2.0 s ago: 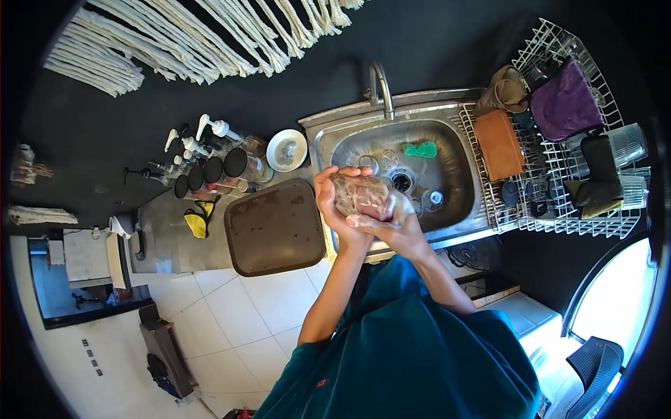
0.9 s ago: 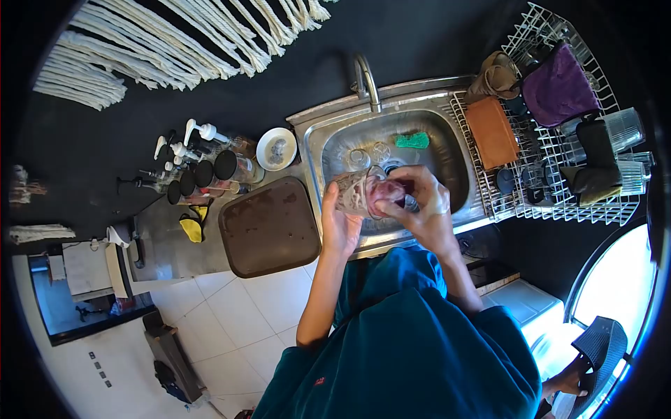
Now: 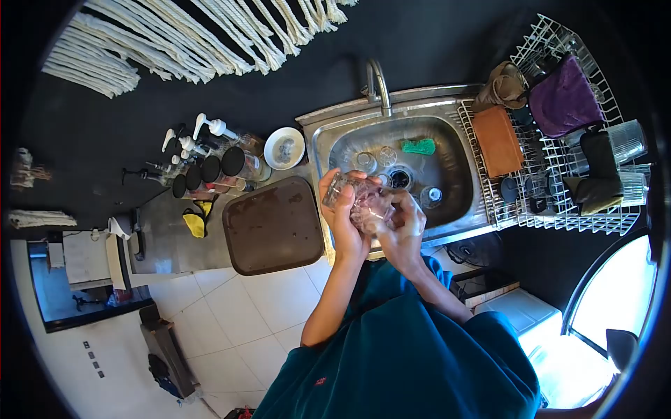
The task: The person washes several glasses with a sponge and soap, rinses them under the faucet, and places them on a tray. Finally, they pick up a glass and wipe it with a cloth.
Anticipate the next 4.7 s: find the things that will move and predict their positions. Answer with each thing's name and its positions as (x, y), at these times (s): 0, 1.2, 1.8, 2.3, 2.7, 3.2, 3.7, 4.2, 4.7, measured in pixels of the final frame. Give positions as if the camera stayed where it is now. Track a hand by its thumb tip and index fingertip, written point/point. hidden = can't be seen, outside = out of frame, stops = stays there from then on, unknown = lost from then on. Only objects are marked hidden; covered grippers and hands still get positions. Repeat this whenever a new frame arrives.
clear drinking glass: (356, 201) (350, 214) (358, 209) (369, 198) (367, 199) (394, 204) (396, 201) (374, 202) (382, 195)
pink sponge: (370, 208) (352, 208) (369, 209) (391, 200) (382, 201) (393, 200) (407, 204) (380, 200) (393, 195)
left hand: (345, 189)/(341, 169) (328, 221)/(339, 183) (371, 234)/(361, 178) (361, 223)/(357, 169) (363, 207)/(353, 176) (368, 189)/(375, 173) (375, 199)/(369, 163) (370, 200)/(364, 181) (364, 184)/(356, 165)
right hand: (368, 213)/(378, 196) (364, 227)/(352, 201) (387, 211)/(368, 189) (374, 216)/(380, 180) (404, 216)/(381, 185) (403, 205)/(398, 191) (390, 220)/(396, 191) (390, 217)/(376, 188) (382, 205)/(385, 186)

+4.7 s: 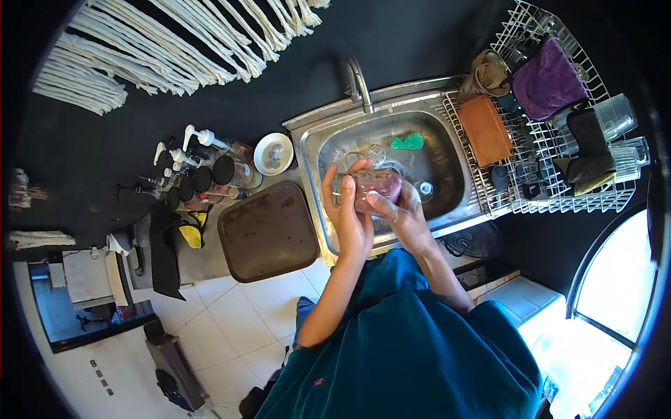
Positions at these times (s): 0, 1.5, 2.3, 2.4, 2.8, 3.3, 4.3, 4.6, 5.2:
clear drinking glass: (366, 191) (379, 188) (373, 196) (371, 189) (375, 195) (374, 198) (348, 205) (350, 190) (330, 224)
pink sponge: (377, 190) hidden (379, 193) (381, 179) (384, 196) (426, 165) (359, 210) (377, 201) (286, 158)
left hand: (347, 180)/(339, 163) (371, 176)/(383, 170) (332, 177)/(371, 168) (329, 175)/(376, 174) (400, 198)/(385, 170) (375, 181)/(369, 173) (332, 196)/(333, 163) (349, 184)/(356, 169) (309, 217)/(322, 214)
right hand: (367, 199)/(369, 181) (366, 160)/(365, 171) (376, 216)/(358, 194) (382, 206)/(366, 182) (372, 210)/(372, 184) (409, 174)/(414, 160) (368, 207)/(360, 196) (363, 212)/(361, 195) (288, 164)/(288, 153)

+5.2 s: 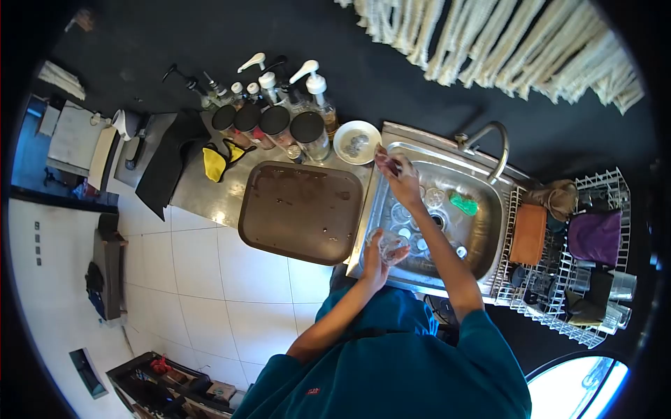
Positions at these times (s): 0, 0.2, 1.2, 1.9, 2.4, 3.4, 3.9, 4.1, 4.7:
clear drinking glass: (392, 247) (379, 244) (420, 240) (454, 211) (464, 220) (477, 211) (473, 218) (473, 205) (465, 217)
pink sponge: (387, 162) (361, 144) stops
curved metal faucet: (496, 132) (496, 132) (495, 136) (496, 147) stops
left hand: (379, 231)/(386, 232) (374, 229)/(384, 235) (408, 225)/(410, 228) (443, 195)/(448, 194) (457, 186)/(455, 186) (479, 222)/(479, 195) (472, 200)/(455, 189) (471, 199)/(456, 193) (454, 194)/(456, 207)
right hand: (386, 170)/(392, 158) (366, 153)/(365, 144) (466, 154)/(476, 142) (441, 189)/(439, 187) (471, 204)/(456, 201) (484, 200)/(464, 198) (467, 223)/(461, 209) (475, 216)/(461, 210) (459, 185)/(455, 186)

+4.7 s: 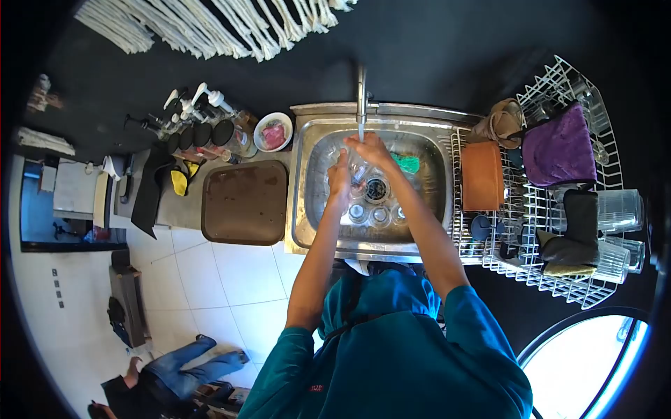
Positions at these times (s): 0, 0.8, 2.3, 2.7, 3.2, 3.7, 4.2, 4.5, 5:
clear drinking glass: (356, 168) (378, 152) (352, 177) (264, 175) (255, 175) stops
clear drinking glass: (358, 212) (358, 212) hidden (354, 207) (364, 211) (359, 175) (362, 169) stops
left hand: (341, 149)/(357, 162) (388, 132)/(384, 133) (363, 181)/(341, 160) (276, 174)/(262, 167) (266, 178)/(253, 170) (349, 186)/(332, 168) (361, 154)/(353, 152) (363, 155)/(353, 145) (350, 165)/(364, 166)
right hand: (344, 138)/(351, 142) (392, 145)/(382, 143) (367, 158)/(352, 164) (344, 205)/(349, 188) (354, 216)/(355, 200) (384, 170)/(372, 171) (376, 165)/(365, 165) (362, 173)/(375, 158) (359, 179)/(375, 155)

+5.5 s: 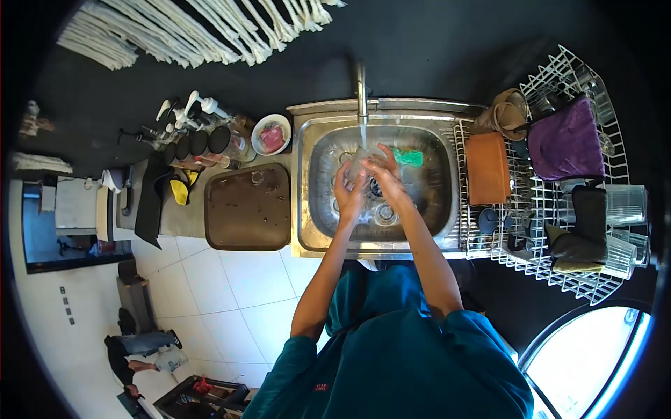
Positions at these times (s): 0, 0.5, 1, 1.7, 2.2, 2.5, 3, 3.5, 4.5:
clear drinking glass: (361, 168) (361, 167) (359, 168) (298, 206) (234, 187) (239, 177) stops
clear drinking glass: (385, 213) (385, 213) (385, 213) (381, 212) (377, 199) (382, 187) (364, 168) (365, 170) (374, 164)
left hand: (364, 171)/(353, 162) (366, 176)/(345, 159) (370, 169)/(353, 154) (312, 207)/(298, 194) (244, 187)/(233, 180) (248, 180)/(237, 171) (308, 188)/(295, 175) (368, 163)/(354, 150) (351, 159)/(362, 157)
right hand: (366, 165)/(379, 148) (378, 159)/(372, 157) (376, 162)/(367, 163) (379, 223)/(380, 203) (381, 201)/(389, 192) (398, 186)/(396, 182) (378, 170)/(362, 169) (383, 170)/(374, 169) (360, 174)/(386, 151)

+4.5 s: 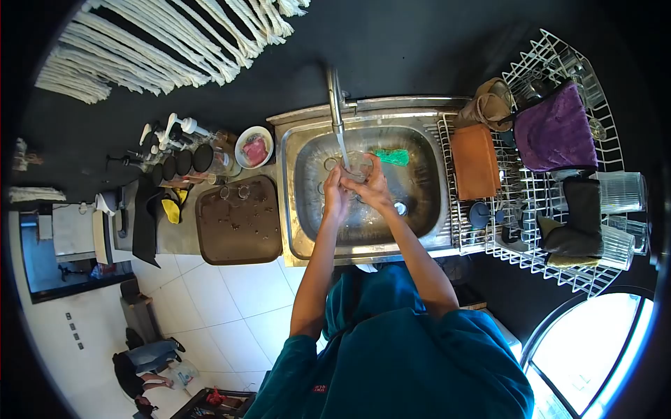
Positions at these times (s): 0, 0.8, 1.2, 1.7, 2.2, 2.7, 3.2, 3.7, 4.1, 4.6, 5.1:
clear drinking glass: (356, 170) (352, 189) (334, 205) (251, 218) (247, 212) stops
clear drinking glass: (399, 208) (398, 208) (399, 208) (402, 206) (387, 191) (344, 171) (350, 175) (351, 178) (350, 169) (334, 168) (351, 169)
left hand: (332, 167)/(344, 164) (353, 189)/(341, 176) (341, 211)/(331, 196) (256, 221)/(244, 210) (265, 216)/(249, 204) (353, 181)/(322, 160) (357, 170)/(332, 152) (351, 168)/(347, 161) (336, 171)/(343, 169) (346, 168)/(320, 157) (362, 169)/(335, 152)
right hand: (343, 182)/(368, 155) (390, 218)/(398, 197) (390, 218)/(400, 201) (393, 215)/(401, 201) (391, 190)/(393, 191) (363, 169)/(341, 174) (365, 165)/(352, 169) (360, 164)/(361, 168) (338, 172)/(355, 158) (356, 161)/(350, 160) (357, 181)/(360, 171)

